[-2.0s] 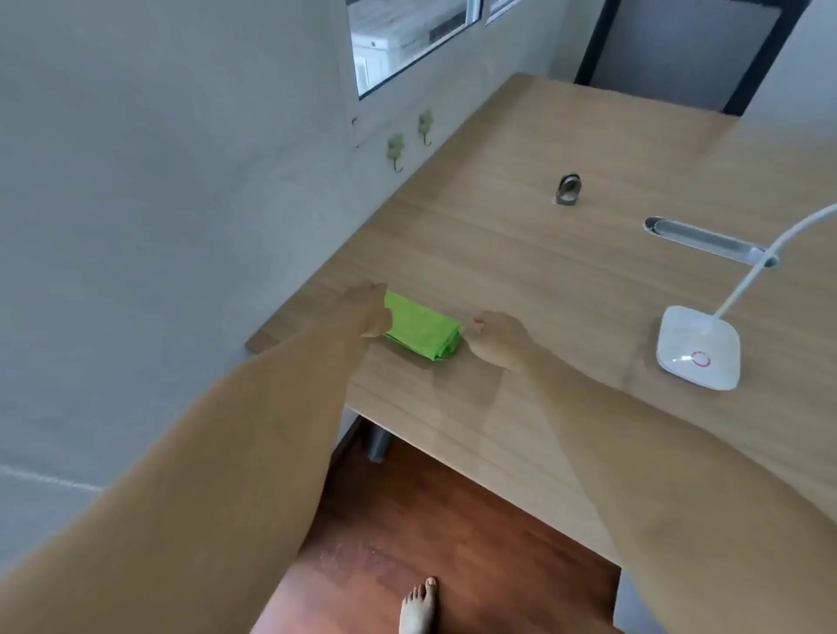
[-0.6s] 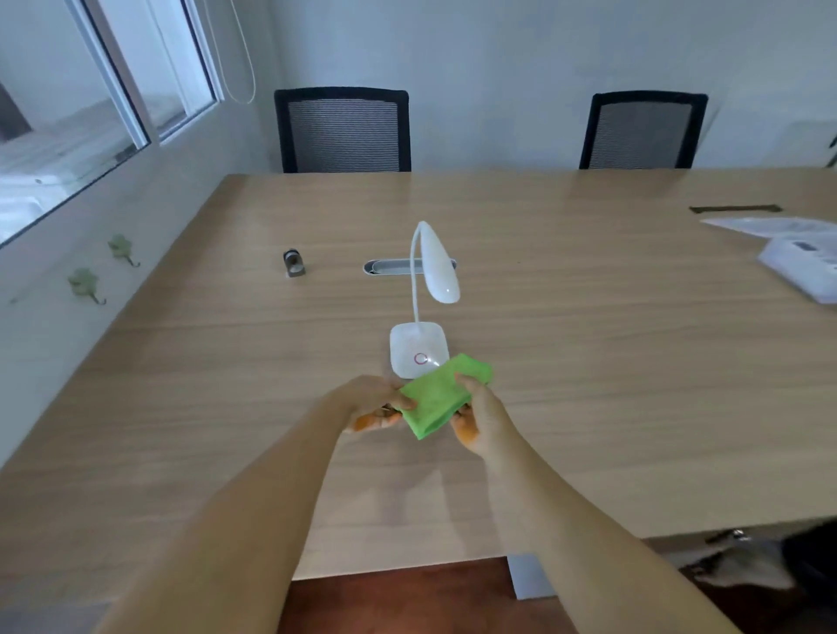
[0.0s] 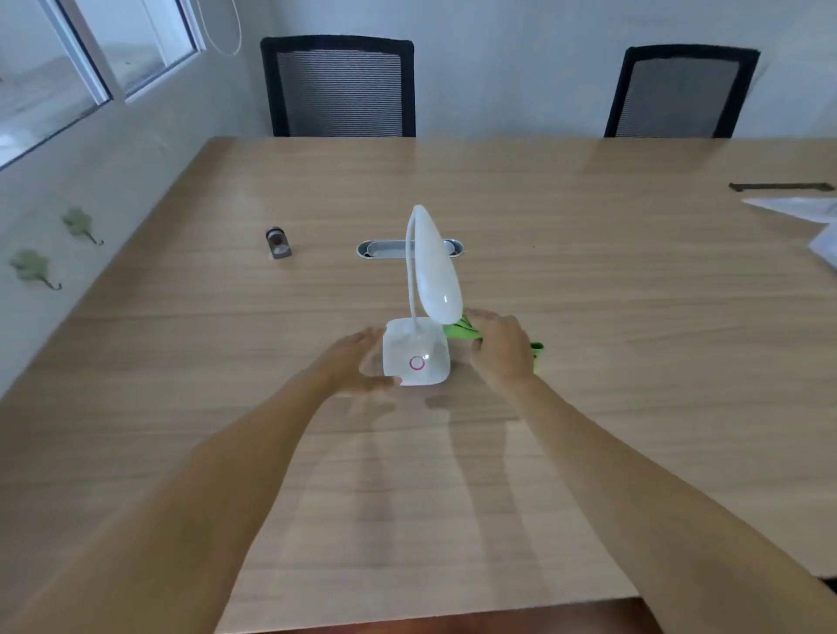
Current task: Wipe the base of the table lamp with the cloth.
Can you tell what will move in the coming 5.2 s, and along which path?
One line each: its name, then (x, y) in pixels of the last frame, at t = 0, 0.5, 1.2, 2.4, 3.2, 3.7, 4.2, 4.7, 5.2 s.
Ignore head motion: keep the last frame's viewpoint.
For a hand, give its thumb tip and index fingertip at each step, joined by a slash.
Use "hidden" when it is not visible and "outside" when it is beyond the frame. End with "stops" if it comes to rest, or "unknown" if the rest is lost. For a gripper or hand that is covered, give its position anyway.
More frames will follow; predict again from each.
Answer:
green cloth: (466, 332) (434, 365) (425, 374) (440, 390) (414, 345) (443, 363) (441, 398) (437, 341) (449, 346)
right hand: (486, 342)/(461, 307) (463, 375)/(425, 353) (452, 373)/(416, 355) (468, 391)/(429, 370) (438, 351)/(409, 331) (468, 362)/(435, 346) (467, 397)/(434, 383) (463, 348)/(451, 329) (469, 341)/(453, 327)

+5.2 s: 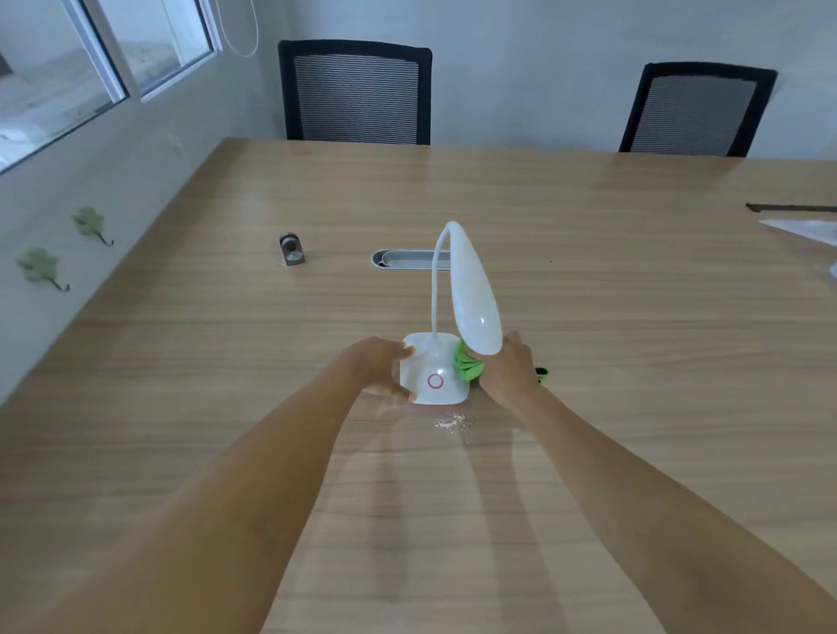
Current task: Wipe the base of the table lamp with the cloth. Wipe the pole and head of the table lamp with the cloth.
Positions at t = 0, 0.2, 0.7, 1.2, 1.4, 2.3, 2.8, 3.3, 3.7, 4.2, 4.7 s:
green cloth: (468, 365) (448, 364) (443, 375) (437, 378) (478, 376) (478, 321) (504, 277) (492, 384) (458, 307) (506, 293) (527, 275)
left hand: (411, 397)/(408, 340) (412, 396)/(407, 341) (424, 206)/(434, 234) (462, 204)/(471, 241) (460, 212)/(464, 243) (467, 210)/(462, 253) (458, 219)/(463, 249) (460, 214)/(464, 250) (454, 215)/(457, 253) (458, 210)/(461, 249) (456, 214)/(460, 244)
right hand: (490, 361)/(473, 345) (466, 367)/(455, 354) (466, 382)/(439, 356) (464, 386)/(434, 358) (503, 382)/(476, 354) (545, 321)/(453, 295) (565, 286)/(481, 252) (584, 392)/(476, 354) (507, 316)/(450, 290) (573, 313)/(497, 272) (587, 323)/(536, 249)

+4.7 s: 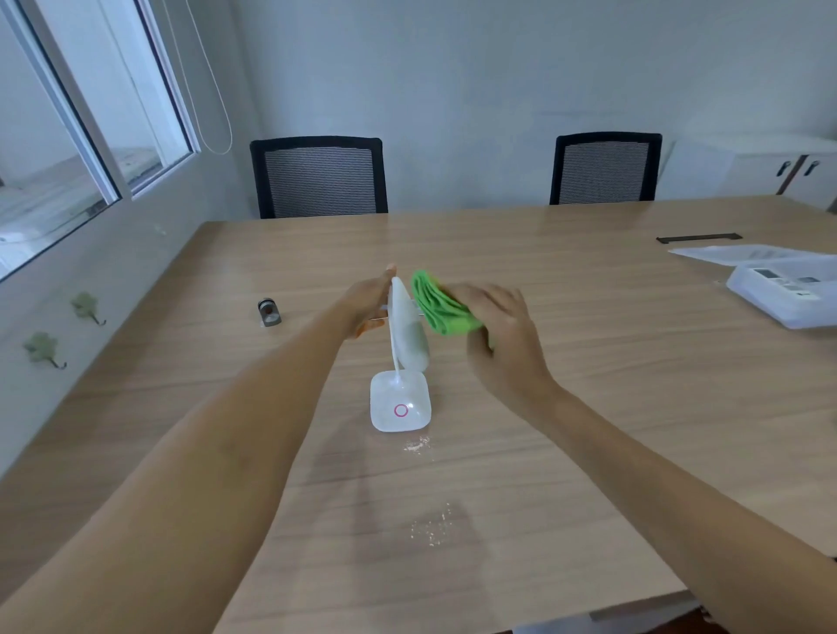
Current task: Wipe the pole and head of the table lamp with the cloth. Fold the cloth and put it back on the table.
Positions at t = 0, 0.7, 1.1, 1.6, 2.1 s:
green cloth: (442, 307) (441, 314) (437, 345) (480, 428) (362, 440)
left hand: (399, 269)/(406, 292) (395, 265)/(404, 296) (393, 265)/(399, 296) (370, 287)/(375, 312) (327, 457)/(331, 455)
right hand: (488, 336)/(446, 288) (486, 339)/(444, 297) (485, 353)/(433, 327) (491, 423)/(482, 416) (383, 438)/(381, 424)

